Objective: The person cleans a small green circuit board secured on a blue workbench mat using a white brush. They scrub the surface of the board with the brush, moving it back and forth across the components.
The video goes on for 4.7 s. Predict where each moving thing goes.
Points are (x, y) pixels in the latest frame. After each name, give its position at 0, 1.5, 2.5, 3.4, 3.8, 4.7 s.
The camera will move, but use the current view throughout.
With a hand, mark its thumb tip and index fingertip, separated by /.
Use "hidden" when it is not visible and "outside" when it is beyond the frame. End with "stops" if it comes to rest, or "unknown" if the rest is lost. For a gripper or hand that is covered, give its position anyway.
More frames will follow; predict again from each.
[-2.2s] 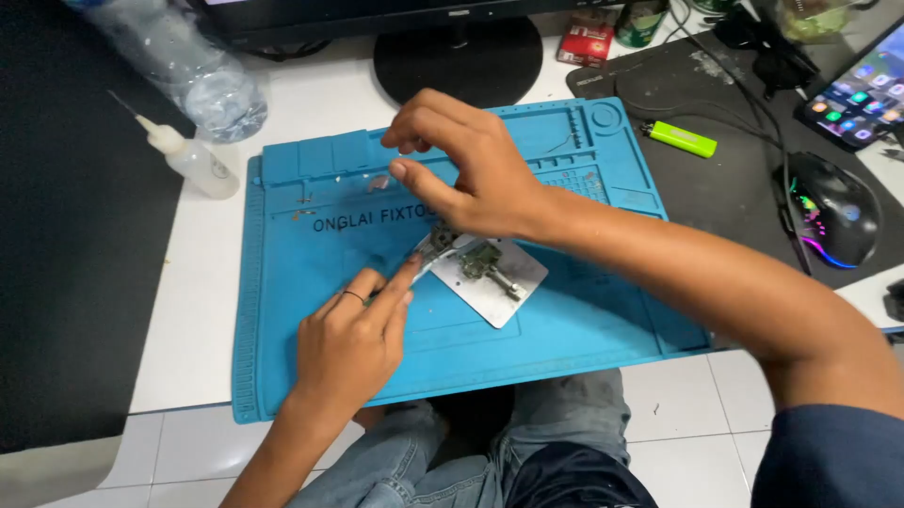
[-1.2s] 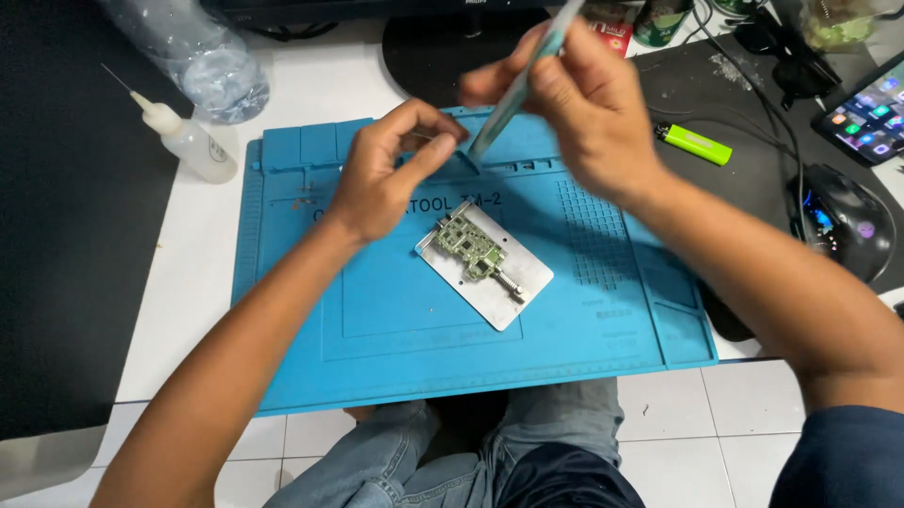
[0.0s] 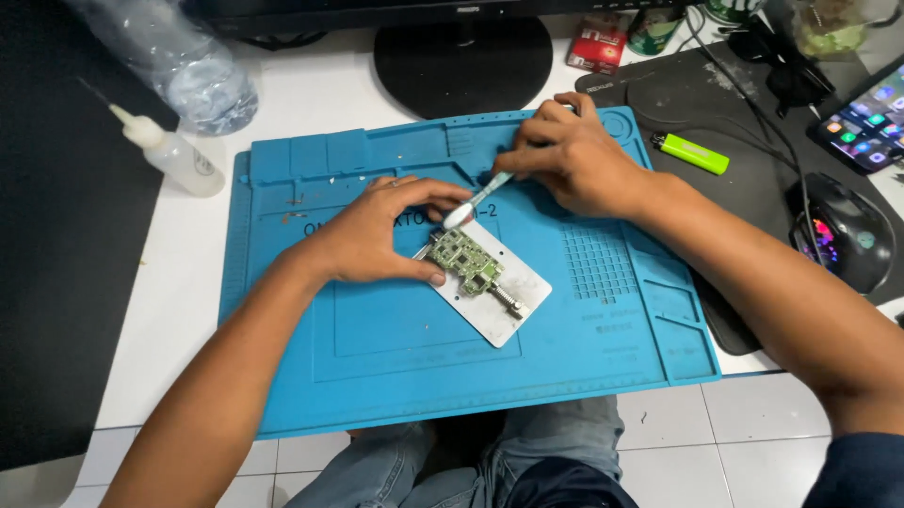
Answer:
white and teal toothbrush: (497, 182) (506, 190) (514, 197) (525, 200) (525, 214) (537, 203)
green circuit board in metal holder: (480, 277) (486, 281) (485, 276) (483, 279) (483, 284) (499, 275)
left hand: (447, 285)/(470, 199) (450, 285)/(474, 206) (443, 302)/(476, 206) (439, 308)/(471, 219) (434, 308)/(470, 223) (446, 308)/(479, 248)
right hand: (520, 166)/(496, 168) (555, 170)/(505, 177) (560, 174)/(513, 184) (556, 177)/(524, 185) (575, 183)/(524, 194) (584, 167)/(534, 192)

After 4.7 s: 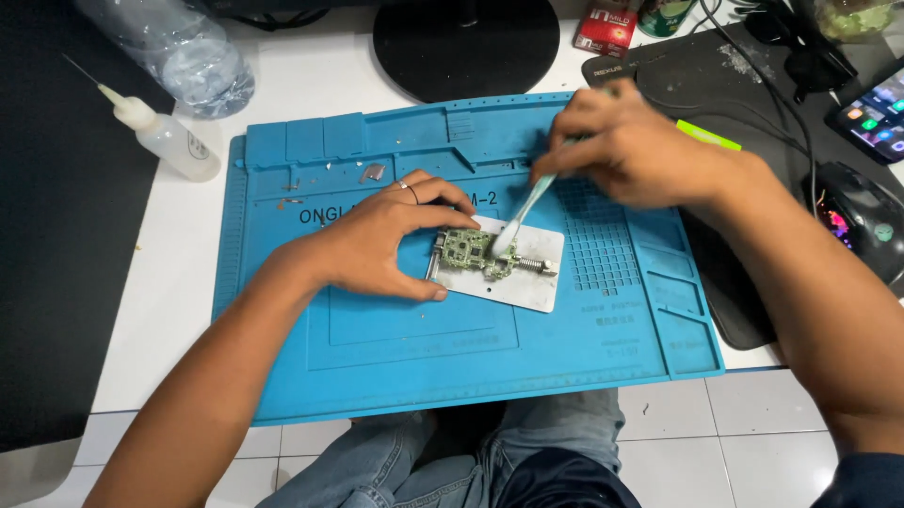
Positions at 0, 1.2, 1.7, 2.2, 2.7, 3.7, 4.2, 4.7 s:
white and teal toothbrush: (538, 189) (513, 198) (508, 198) (500, 198) (496, 186) (502, 183) (501, 190) (495, 217)
left hand: (442, 296)/(477, 235) (450, 293)/(491, 201) (454, 282)/(483, 205) (434, 299)/(478, 192) (434, 301)/(474, 183) stops
right hand: (588, 152)/(535, 178) (540, 183)/(510, 187) (540, 182)/(506, 189) (533, 181)/(499, 189) (532, 171)/(504, 178) (538, 169)/(513, 174) (534, 177)/(513, 186) (531, 201)/(503, 206)

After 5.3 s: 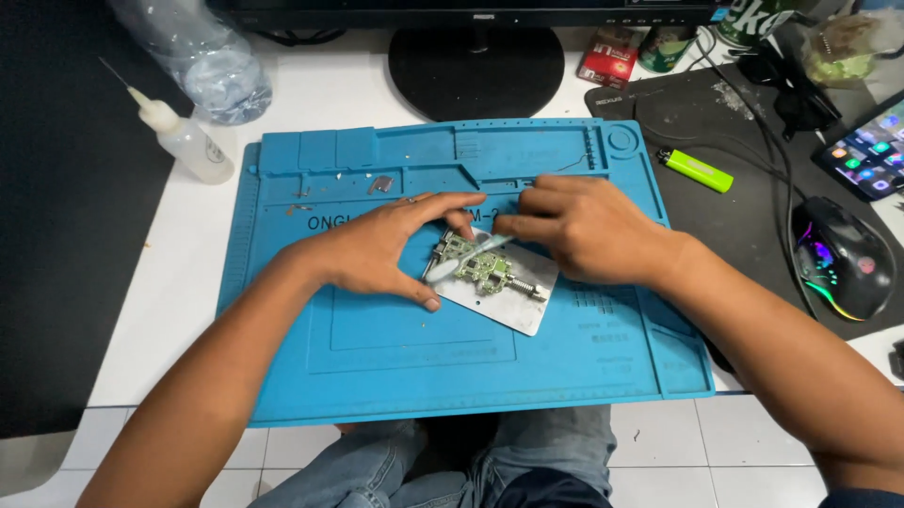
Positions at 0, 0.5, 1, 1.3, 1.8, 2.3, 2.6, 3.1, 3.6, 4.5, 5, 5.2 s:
white and teal toothbrush: (492, 243) (512, 223) (514, 228) (510, 248) (508, 248) (507, 246) (501, 274) (509, 242) (512, 236) (503, 255) (502, 239) (502, 236)
left hand: (439, 311)/(480, 203) (435, 312)/(477, 199) (436, 311)/(481, 202) (436, 309)/(481, 208) (426, 298)/(480, 218) (420, 300)/(477, 221) (419, 297)/(477, 217) (419, 295)/(474, 222) (421, 300)/(476, 223) (437, 290)/(476, 222) stops
right hand: (524, 227)/(510, 234) (542, 224)/(524, 220) (555, 232)/(521, 220) (555, 252)/(515, 239) (548, 250)/(512, 239) (541, 254)/(511, 241) (533, 271)/(501, 262) (537, 244)/(512, 229) (538, 242)/(513, 230) (529, 260)/(499, 247) (533, 250)/(503, 231) (532, 246)/(505, 228)

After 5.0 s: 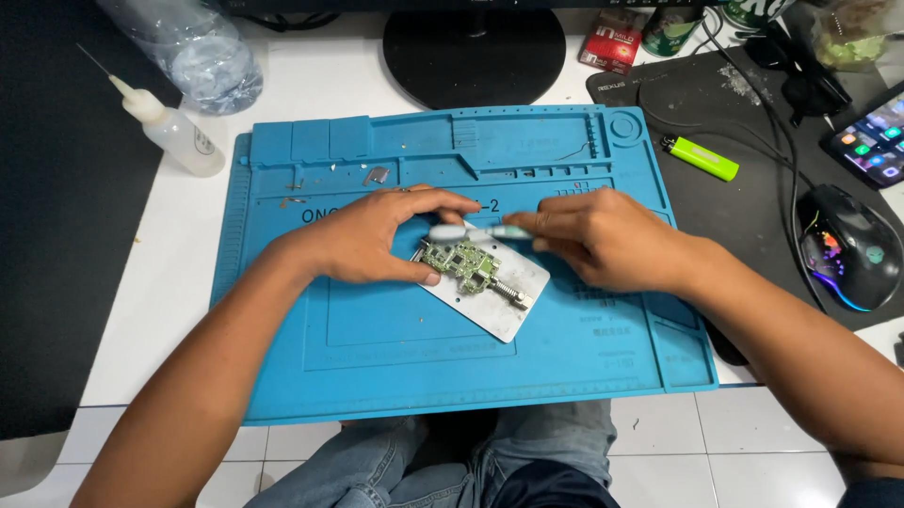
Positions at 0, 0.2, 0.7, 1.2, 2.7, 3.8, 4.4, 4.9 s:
white and teal toothbrush: (503, 231) (502, 229) (502, 230) (505, 236) (495, 259) (504, 268) (517, 245) (520, 253)
right hand: (535, 242)/(503, 223) (533, 238)/(506, 220) (533, 239)/(506, 223) (535, 243)/(507, 229) (534, 267)/(499, 250) (531, 273)/(512, 265) (535, 241)/(541, 252) (533, 247)/(553, 267)

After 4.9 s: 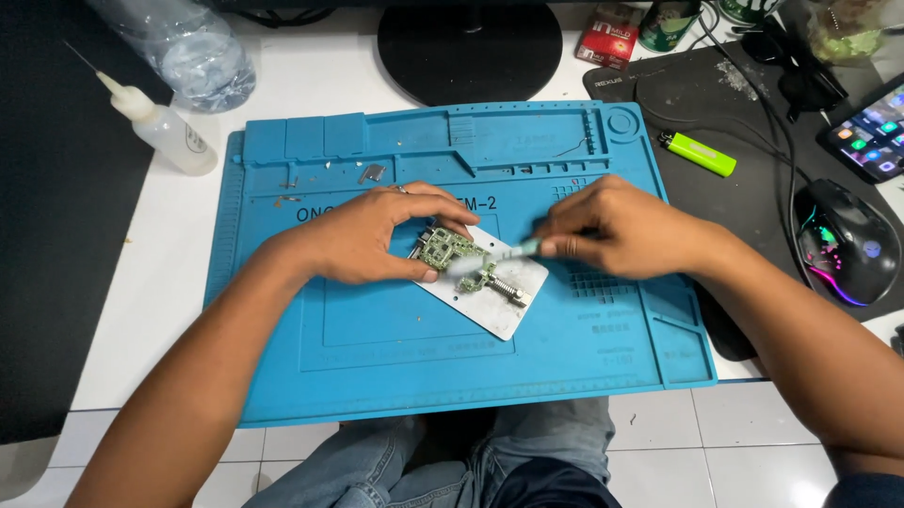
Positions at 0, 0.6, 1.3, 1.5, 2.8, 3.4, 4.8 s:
white and teal toothbrush: (518, 251) (525, 235) (520, 259) (518, 256) (525, 234) (525, 233) (511, 243)
right hand: (532, 244)/(551, 265) (545, 233)/(554, 241) (536, 253)/(536, 266) (535, 247)/(546, 258) (541, 230)/(554, 243) (544, 229)/(551, 238) (527, 241)/(532, 251)

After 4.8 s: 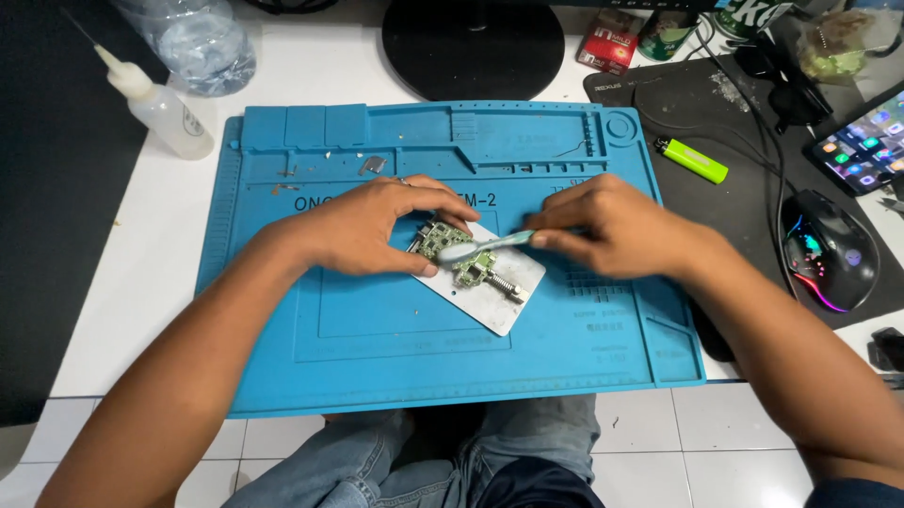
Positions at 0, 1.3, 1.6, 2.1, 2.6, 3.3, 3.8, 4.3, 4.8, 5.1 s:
white and teal toothbrush: (511, 240) (524, 228) (524, 226) (522, 234) (524, 257) (534, 228) (532, 234) (521, 231) stops
left hand: (428, 270)/(474, 222) (431, 268)/(474, 221) (432, 269)/(476, 223) (430, 270)/(474, 223) (448, 298)/(490, 218) (460, 302)/(490, 223) (464, 301)/(494, 222) (458, 301)/(490, 225) stops
right hand: (528, 238)/(531, 248) (541, 227)/(540, 234) (540, 226)/(538, 233) (538, 233)/(548, 246) (538, 252)/(544, 265) (554, 228)/(555, 237) (548, 232)/(545, 239) (538, 229)/(537, 238) (541, 221)/(546, 234) (533, 225)/(540, 239)

